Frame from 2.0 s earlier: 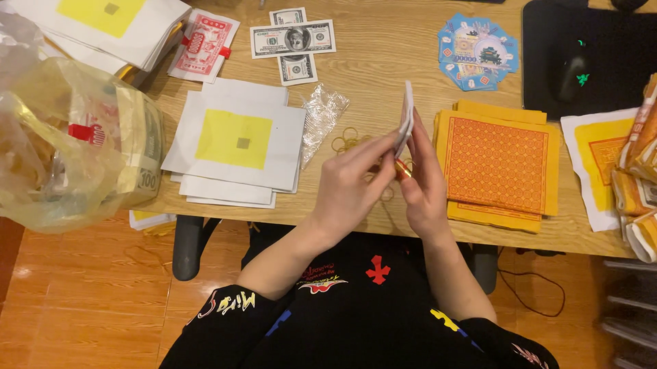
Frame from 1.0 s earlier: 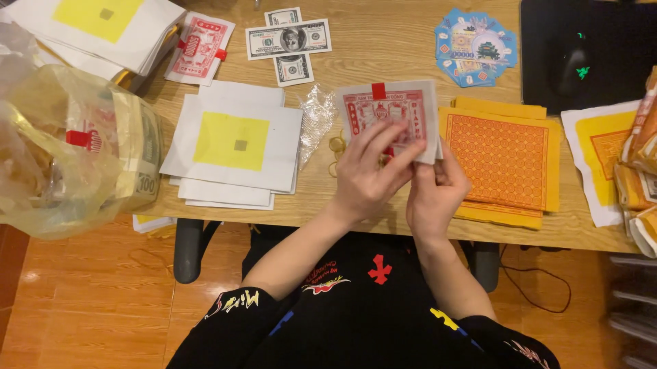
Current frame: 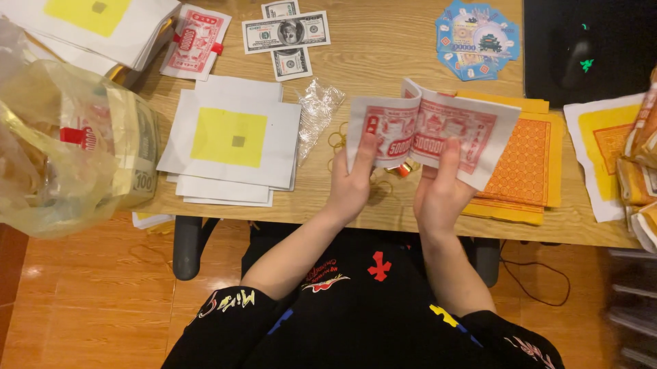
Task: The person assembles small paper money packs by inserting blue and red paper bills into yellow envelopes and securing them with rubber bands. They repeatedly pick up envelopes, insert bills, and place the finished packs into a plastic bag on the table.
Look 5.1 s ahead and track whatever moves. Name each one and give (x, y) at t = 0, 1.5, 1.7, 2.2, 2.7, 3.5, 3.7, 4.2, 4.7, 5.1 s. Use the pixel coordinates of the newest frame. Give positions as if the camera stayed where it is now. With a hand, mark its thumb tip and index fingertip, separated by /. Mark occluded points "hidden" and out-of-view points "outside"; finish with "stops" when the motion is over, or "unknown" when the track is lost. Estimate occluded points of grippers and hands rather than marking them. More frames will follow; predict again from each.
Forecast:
red-printed paper money stack: (383, 131) (329, 162) (334, 161) (342, 156) (350, 157) (330, 158) (329, 155) (337, 162) (341, 154) (348, 160)
red-printed paper money stack: (464, 136) (346, 197) stops
red lighter: (404, 168) (411, 153) (431, 132) (448, 122) (342, 171) (319, 178) (319, 170) (329, 168) stops
left hand: (372, 134)/(375, 160) (329, 137)/(362, 126) (326, 140)/(364, 125) (325, 135)/(371, 129) (308, 140)/(353, 128) (289, 122)/(357, 118) (273, 132)/(336, 108) (300, 143)/(327, 92) (303, 138)/(347, 117) (314, 141)/(358, 133)
right hand: (453, 145)/(487, 131) (414, 166)/(413, 146) (435, 153)/(439, 128) (454, 136)/(458, 113) (354, 168)/(345, 159) (332, 172)/(326, 170) (328, 178)/(329, 167) (337, 190)/(330, 184) (340, 182)/(344, 168) (339, 185)/(334, 181)

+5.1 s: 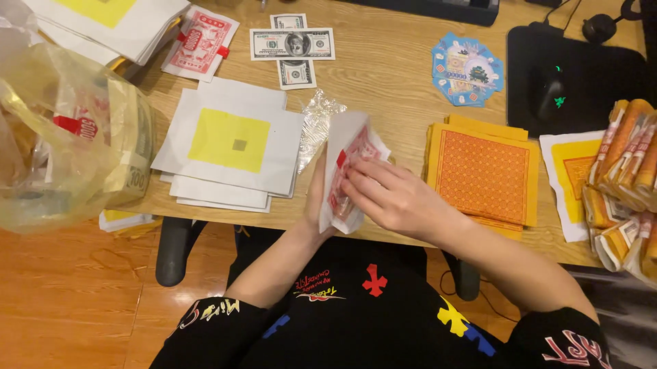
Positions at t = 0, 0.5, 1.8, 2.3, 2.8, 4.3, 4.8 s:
red-printed paper money stack: (349, 169) (331, 168) (330, 160) (328, 166) (333, 166) (327, 153) (343, 153)
red lighter: (342, 175) (341, 176) (330, 166) (336, 179) (345, 194) (327, 164) (333, 154)
left hand: (318, 149)/(360, 144) (305, 122)/(359, 118) (280, 157)/(318, 149) (298, 150)/(334, 145) (313, 155)/(345, 151) (323, 131)/(349, 117) (299, 133)/(346, 129)
right hand: (350, 191)/(344, 187) (338, 186)/(333, 169) (331, 181)/(341, 166) (339, 180)/(348, 174) (353, 182)/(358, 183) (329, 176)/(337, 167) (334, 167)/(344, 152)

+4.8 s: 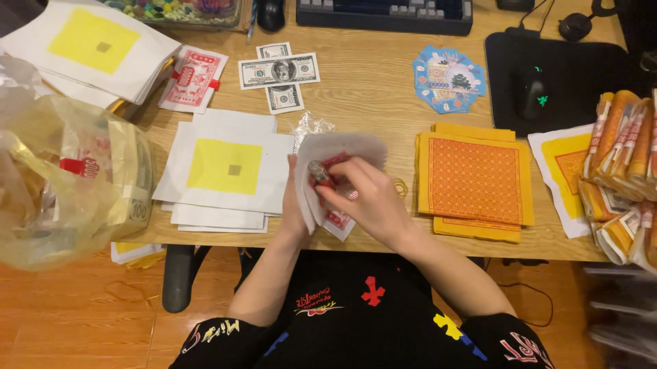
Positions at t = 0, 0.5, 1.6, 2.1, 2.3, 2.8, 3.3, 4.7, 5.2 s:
red-printed paper money stack: (331, 172) (333, 142) (355, 136) (356, 138) (358, 139) (359, 156) (359, 172) stops
red lighter: (320, 174) (341, 170) (390, 193) stops
thin bunch of red bills with red tabs: hidden hidden hidden hidden hidden hidden (393, 167) (364, 76) (356, 75)
left hand: (288, 157)/(333, 148) (317, 154)/(311, 143) (329, 157)/(321, 139) (332, 160)/(325, 140) (333, 160)/(327, 143) (347, 167)/(334, 151) (372, 175)/(370, 158) (342, 80)/(347, 73) (340, 77)/(343, 83)
right hand: (322, 187)/(330, 171) (348, 174)/(347, 160) (409, 145)/(417, 103) (405, 130)/(411, 100) (405, 128)/(413, 114) (394, 158)/(413, 132) (397, 163)/(413, 115) (379, 80)/(377, 74) (372, 82)/(371, 78)

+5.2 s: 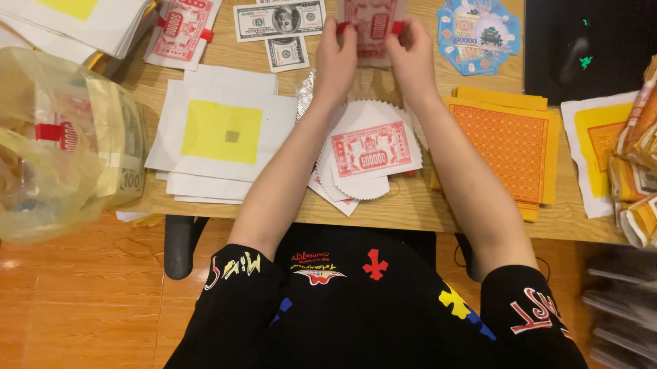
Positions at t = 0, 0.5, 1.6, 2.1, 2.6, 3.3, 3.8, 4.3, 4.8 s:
red-printed paper money stack: (370, 150) (374, 144) (372, 146) (371, 148) (356, 174) stops
thin bunch of red bills with red tabs: (371, 26) (373, 75) stops
thin bunch of red bills: hidden hidden hidden hidden (371, 129) (367, 123) (352, 95) (389, 42) (380, 47)
left hand: (351, 27)/(354, 36) (379, 146)/(372, 147) (371, 171)/(368, 169) (371, 167)/(372, 161) (358, 133)/(348, 94) (348, 138)/(343, 109) (332, 105)/(326, 87) (350, 38)/(356, 36) (339, 38)/(327, 44)
right hand: (387, 35)/(387, 29) (414, 38)/(424, 24) (393, 123)/(388, 99) (398, 114)/(394, 105) (395, 134)/(400, 85) (387, 125)/(393, 108) (377, 120)/(384, 99) (416, 41)/(418, 22) (423, 35)/(430, 20)

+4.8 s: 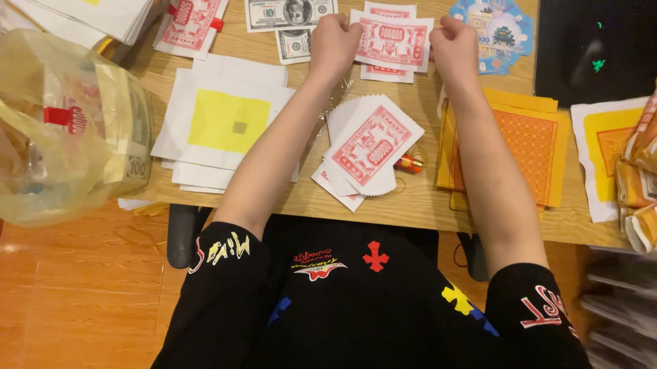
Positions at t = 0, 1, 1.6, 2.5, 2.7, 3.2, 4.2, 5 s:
red-printed paper money stack: (372, 145) (372, 145) (373, 142) (373, 142) (373, 142) (373, 143) (366, 149) (364, 157)
thin bunch of red bills: (391, 42) (399, 37) (374, 41) stops
left hand: (351, 32)/(339, 37) (381, 61)/(388, 45) (369, 175)/(361, 174) (364, 177)/(362, 175) (364, 177)/(362, 174) (365, 177)/(357, 179) (362, 171)/(357, 164) (348, 122)/(354, 112)
right hand: (435, 32)/(443, 16) (444, 32)/(437, 13) (403, 91)/(391, 87) (394, 83)/(369, 89) (398, 88)/(370, 93) (383, 81)/(362, 91) (382, 124)/(371, 87) (380, 114)/(380, 63)

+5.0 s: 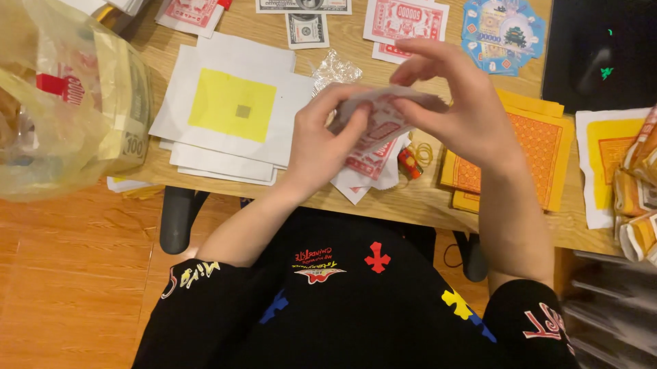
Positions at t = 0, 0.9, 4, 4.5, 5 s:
thin bunch of red bills: (385, 113) (360, 66) (406, 27) stops
left hand: (363, 108)/(369, 97) (331, 82)/(325, 66) (315, 17)/(320, 13) unknown
right hand: (397, 101)/(403, 46) (388, 89)/(397, 77) (424, 70)/(445, 31) (456, 62)/(452, 41) (459, 62)/(455, 46)

